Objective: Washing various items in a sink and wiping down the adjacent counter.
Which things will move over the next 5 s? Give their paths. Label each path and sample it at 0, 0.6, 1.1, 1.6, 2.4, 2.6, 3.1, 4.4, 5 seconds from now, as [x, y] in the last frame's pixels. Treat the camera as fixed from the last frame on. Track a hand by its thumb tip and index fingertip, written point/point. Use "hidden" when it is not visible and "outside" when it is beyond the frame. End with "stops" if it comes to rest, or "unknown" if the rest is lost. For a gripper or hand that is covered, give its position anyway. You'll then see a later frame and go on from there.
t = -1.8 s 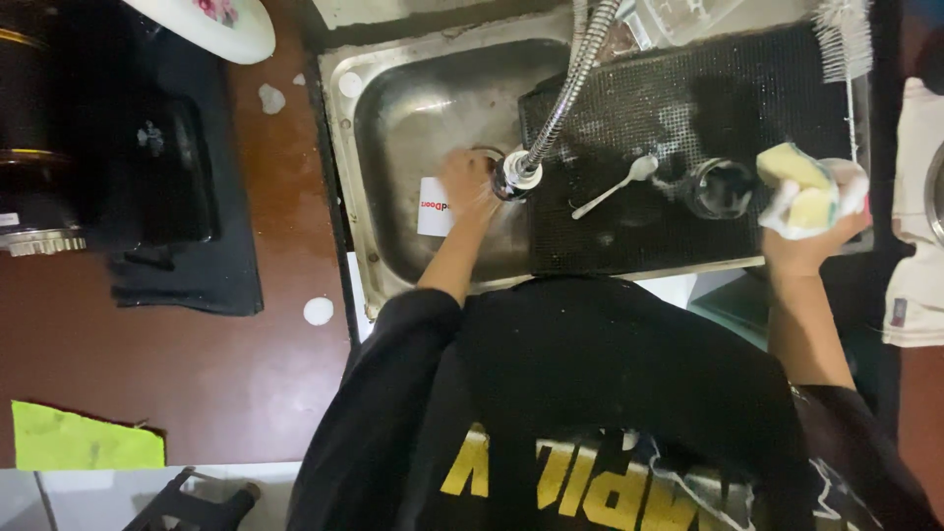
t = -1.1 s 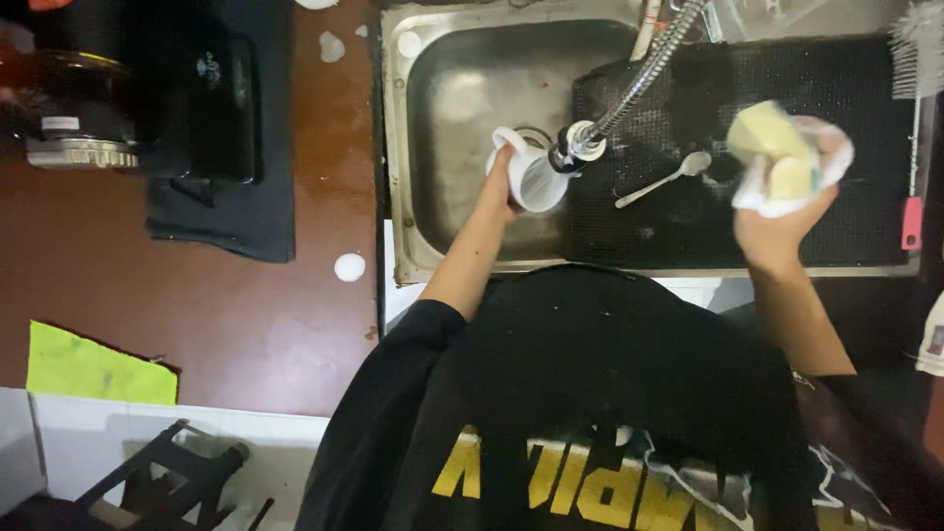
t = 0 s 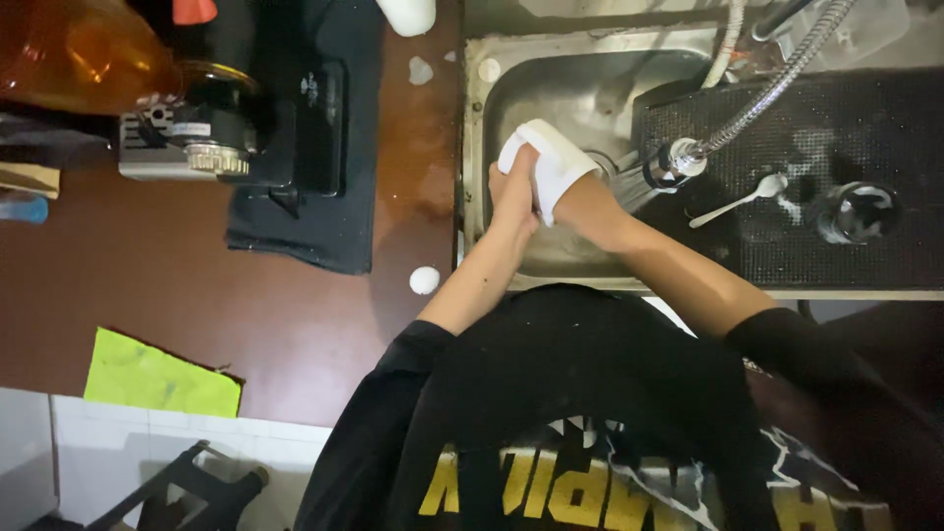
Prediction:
white RedDoorz mug: [552, 165] [573, 148] [573, 178] [572, 143] [573, 180] [567, 175] [548, 169] [599, 186] [570, 216]
yellow and green sponge: [599, 183] [627, 156] [612, 135] [581, 143] [647, 112] [613, 114] [624, 121] [650, 203] outside
left hand: [537, 143]/[516, 155] [556, 131]/[528, 126] [528, 156]/[545, 159] [523, 156]/[535, 151] [530, 191]/[533, 165] [534, 163]/[538, 153] [527, 155]/[555, 152] [608, 245]/[607, 152] [582, 228]/[556, 179]
right hand: [539, 204]/[535, 204] [578, 145]/[590, 155] [572, 132]/[600, 118] [538, 190]/[556, 172] [647, 105]/[631, 100] [627, 129]/[604, 144] [581, 169]/[576, 129] [598, 208]/[611, 189] outside

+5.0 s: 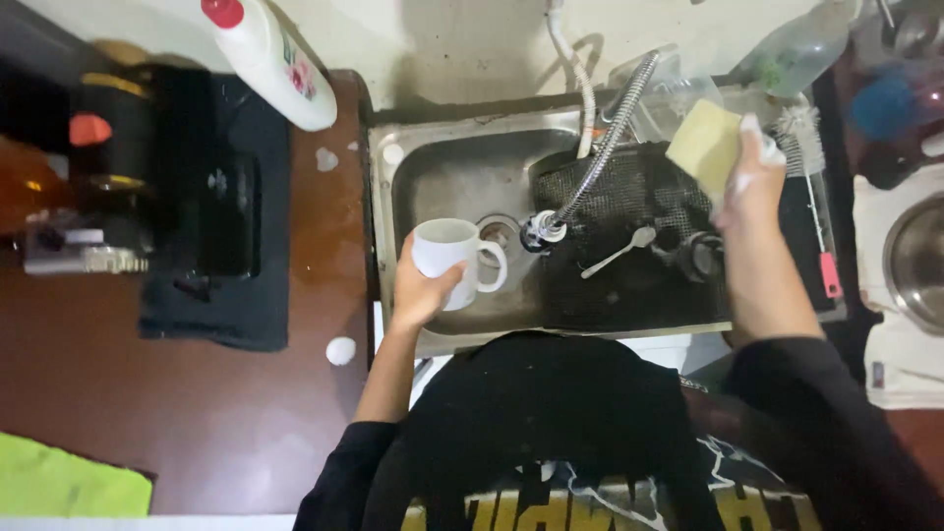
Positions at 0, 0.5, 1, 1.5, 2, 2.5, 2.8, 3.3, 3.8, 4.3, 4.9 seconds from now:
white RedDoorz mug: [447, 263] [451, 284] [438, 327] [416, 317] [440, 294] [483, 279] [491, 275] [462, 287] [471, 287] [460, 280] [495, 297]
yellow and green sponge: [708, 146] [647, 117] stops
left hand: [457, 271]/[431, 231] [468, 282]/[427, 260] [454, 322]/[412, 305] [429, 306]/[395, 295] [450, 286]/[415, 280] [472, 244]/[460, 252] [447, 231]/[472, 239] [424, 247]/[475, 252] [444, 250]/[483, 256] [433, 250]/[448, 252] [478, 259]/[474, 255]
right hand: [753, 119]/[734, 133] [598, 177]/[598, 186] [476, 210]/[454, 222] [490, 263]/[462, 253] [482, 269]/[481, 270] [518, 248]/[509, 256] [522, 244]/[511, 250] [465, 273]/[468, 258] [460, 287]/[461, 241] [450, 300]/[450, 250] [476, 285]/[481, 242]

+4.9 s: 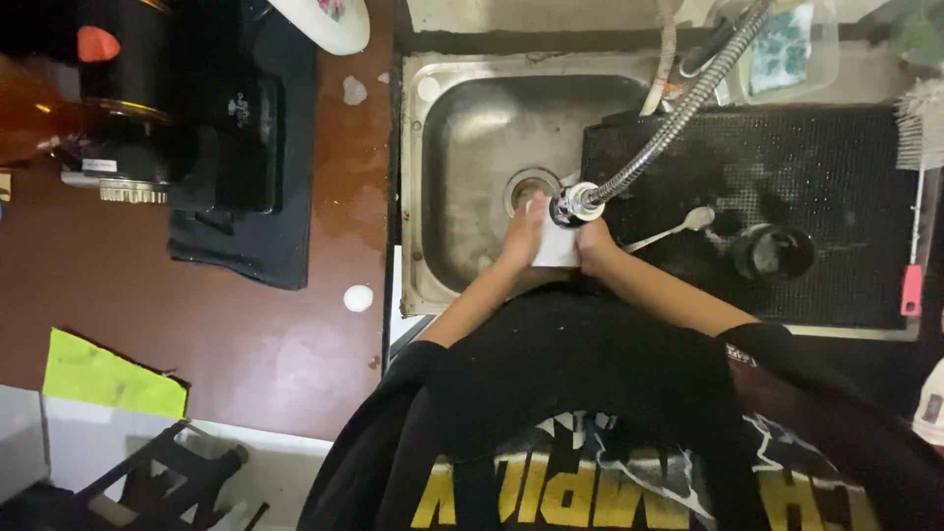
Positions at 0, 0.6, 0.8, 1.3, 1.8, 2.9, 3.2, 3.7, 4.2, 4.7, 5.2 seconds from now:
white RedDoorz mug: [556, 240] [559, 214] [555, 208] [566, 213] [545, 222] [487, 227] [528, 216] [527, 215] [525, 220] [507, 194] [557, 180]
flexible chrome faucet with spray head: [578, 204] [578, 204] [578, 204] [578, 204] [607, 189] [594, 188] [578, 178] [566, 178] [567, 181] [580, 189] [588, 191]
left hand: [541, 198]/[533, 194] [563, 235]/[546, 168] [525, 243]/[534, 176] [528, 231]/[531, 194] [510, 202]/[515, 205] [477, 207]/[479, 203] [497, 213]/[519, 195] [500, 203]/[510, 189] [498, 201]/[504, 184] [492, 139]/[501, 122] [573, 123]/[578, 113]
right hand: [543, 225]/[555, 179] [546, 215]/[567, 181] [545, 233]/[563, 193] [547, 242]/[585, 183] [587, 218]/[606, 164] [585, 217]/[598, 176] [570, 206]/[580, 167] [568, 202]/[573, 162] [570, 204]/[573, 167] [563, 229]/[566, 173] [551, 220]/[548, 181]

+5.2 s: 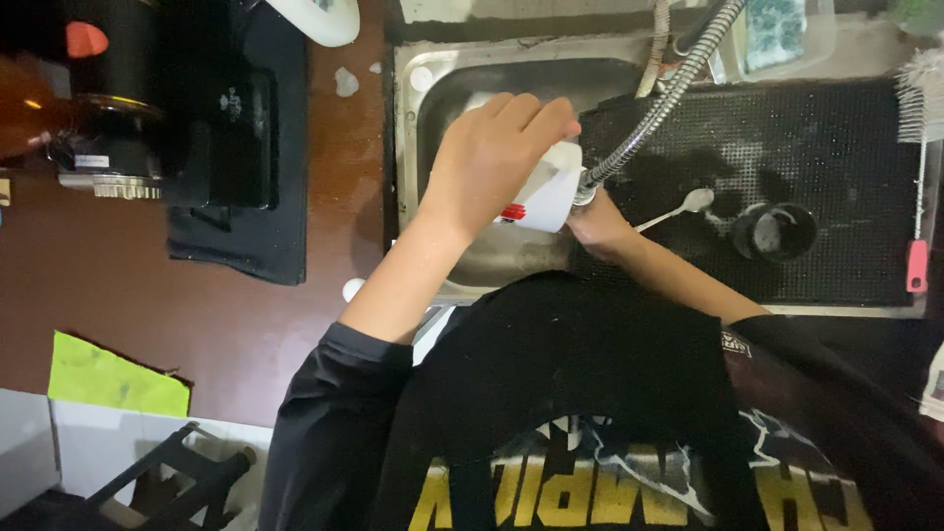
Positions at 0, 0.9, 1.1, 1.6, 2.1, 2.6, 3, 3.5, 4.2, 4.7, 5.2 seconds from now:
white RedDoorz mug: [540, 189] [529, 203] [540, 194] [609, 219] [733, 236] outside outside outside stops
small dark glass cup: [774, 232] [774, 232] [774, 232] [774, 232] [774, 232] [774, 232] [774, 232] [774, 232] [760, 215] [551, 196] [537, 200]
left hand: [559, 128]/[562, 117] [489, 161]/[499, 164] [498, 160]/[515, 161] [563, 210]/[566, 191] [611, 206]/[610, 207] [555, 168]/[569, 170] [545, 171]/[568, 176] [537, 184]/[566, 182] [530, 209]/[540, 205] [524, 205]/[519, 185] [522, 204]/[519, 179]
right hand: [546, 221]/[543, 181] [577, 217]/[579, 211] [567, 232]/[574, 193] [603, 221]/[612, 210] [690, 241]/[751, 201] outside outside [917, 315]/[935, 300] [749, 249]/[769, 238] [565, 212]/[567, 206] [554, 229]/[559, 210]

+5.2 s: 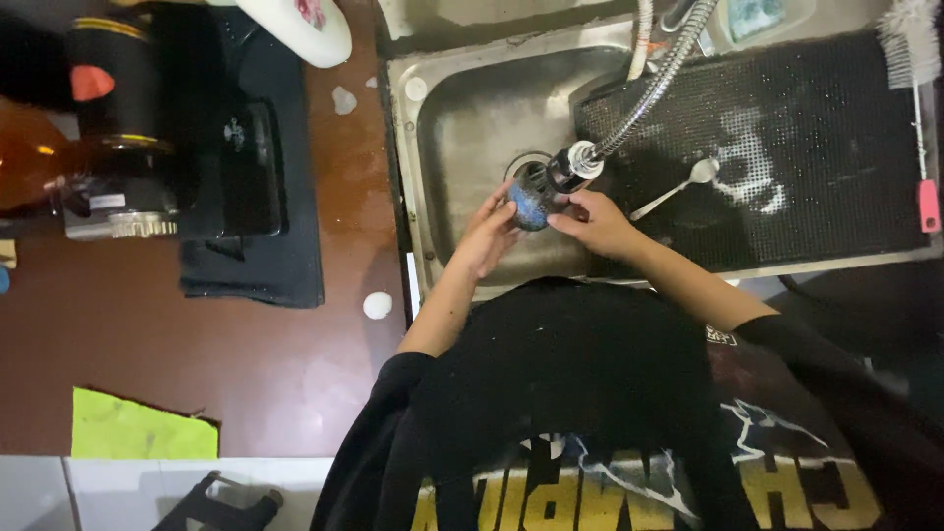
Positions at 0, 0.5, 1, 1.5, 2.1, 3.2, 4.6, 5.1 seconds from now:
small dark glass cup: [533, 198] [532, 199] [533, 207] [561, 197] [578, 188] [593, 223] hidden hidden
metal spoon: [677, 187] [677, 187] [677, 187] [677, 187] [677, 187] [677, 187] [677, 187] [643, 247]
left hand: [518, 203]/[513, 179] [499, 186]/[516, 191] [503, 189]/[532, 221] [527, 206]/[542, 219] [516, 206]/[533, 212] [573, 211]/[572, 220] [535, 231]/[538, 227] [608, 271]/[601, 260]
right hand: [553, 224]/[555, 205] [552, 233]/[555, 209] [559, 232]/[561, 222] [585, 225]/[589, 215] [596, 204]/[601, 205] [580, 226]/[604, 200] outside unknown

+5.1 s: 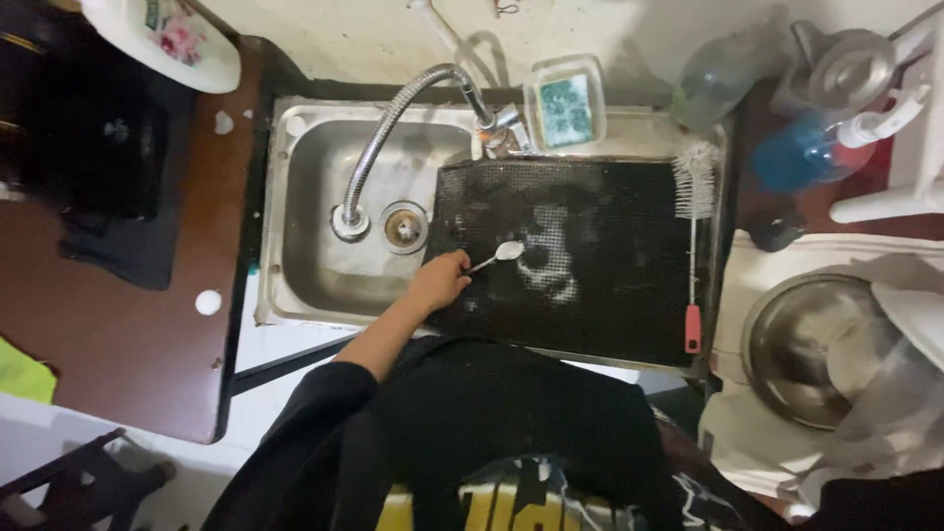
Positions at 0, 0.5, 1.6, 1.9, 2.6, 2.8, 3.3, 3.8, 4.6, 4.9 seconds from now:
metal spoon: [491, 260] [344, 216] [391, 262] [477, 274] [837, 365] [709, 286] [430, 242] [354, 197] hidden hidden
left hand: [466, 281]/[464, 269] [380, 233]/[382, 229] [381, 231]/[377, 235] [393, 221]/[389, 222] [388, 217]/[398, 214] [374, 229]/[384, 227] [322, 264]/[342, 258] [314, 272]/[339, 269] [387, 230]/[401, 224] [408, 246]/[417, 249]

